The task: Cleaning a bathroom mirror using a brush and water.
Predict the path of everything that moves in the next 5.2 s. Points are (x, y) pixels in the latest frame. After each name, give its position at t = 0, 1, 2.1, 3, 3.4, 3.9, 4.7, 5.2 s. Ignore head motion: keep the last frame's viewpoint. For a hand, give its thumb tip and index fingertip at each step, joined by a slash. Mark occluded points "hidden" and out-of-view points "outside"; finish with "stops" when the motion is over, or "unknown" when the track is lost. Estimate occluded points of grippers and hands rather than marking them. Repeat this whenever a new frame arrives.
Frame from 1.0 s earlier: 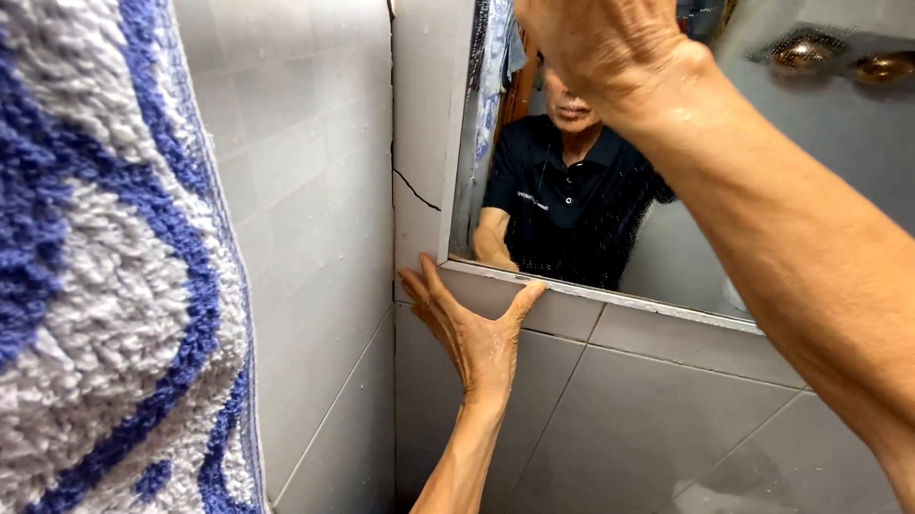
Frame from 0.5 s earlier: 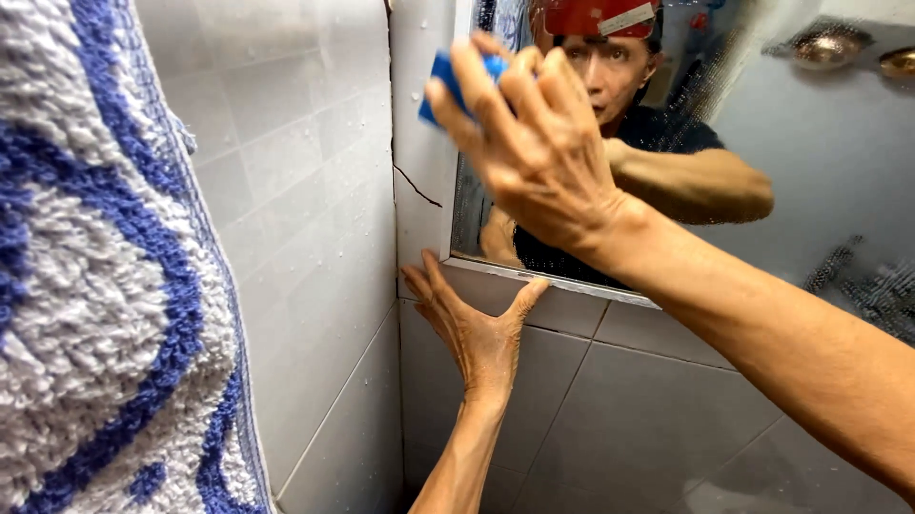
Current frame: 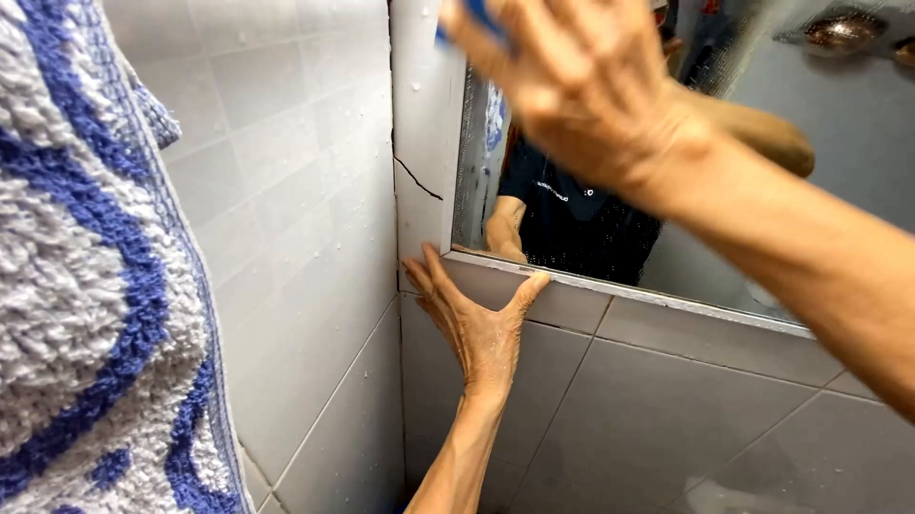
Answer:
blue scrub brush: (472, 20) hidden hidden (543, 159) (595, 135) hidden hidden hidden
left hand: (547, 280)/(423, 246) (555, 294)/(471, 229) (561, 297)/(477, 231) (554, 292)/(474, 232) (555, 294)/(475, 234) (555, 291)/(477, 235) (551, 294)/(463, 248) (548, 291)/(445, 254)
right hand: (504, 52)/(454, 11) outside/(841, 6) unknown

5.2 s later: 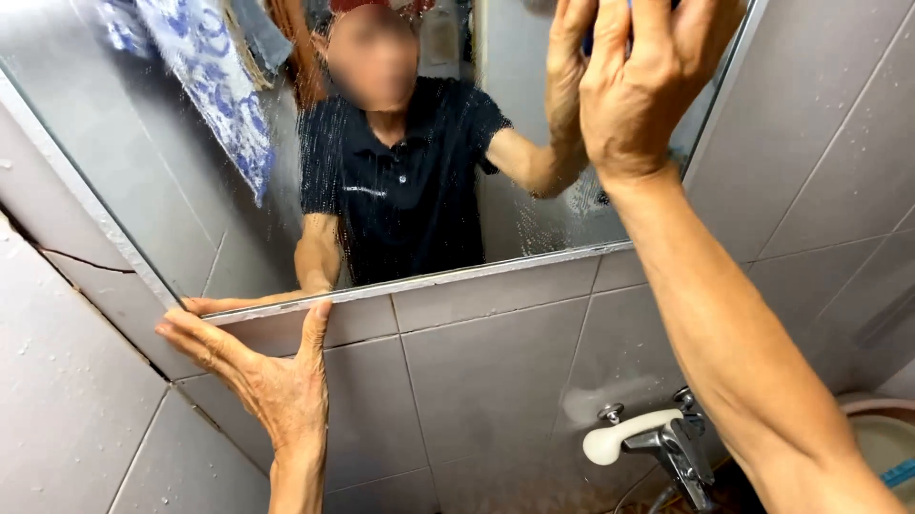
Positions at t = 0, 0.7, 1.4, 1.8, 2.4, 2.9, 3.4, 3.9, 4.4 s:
blue scrub brush: hidden (474, 26) (238, 98) (119, 134) hidden hidden (457, 93) (421, 102) (323, 308)
left hand: (322, 308)/(167, 320) (324, 301)/(155, 322) (317, 309)/(136, 341) (318, 308)/(138, 337) (313, 310)/(142, 340) (308, 312)/(154, 334) (294, 314)/(173, 306) (254, 320)/(188, 315) (230, 317)/(174, 313)
right hand: (557, 10)/outside (474, 68)/outside (169, 116)/(87, 76) (211, 142)/(116, 141) (192, 155)/(107, 147) unknown

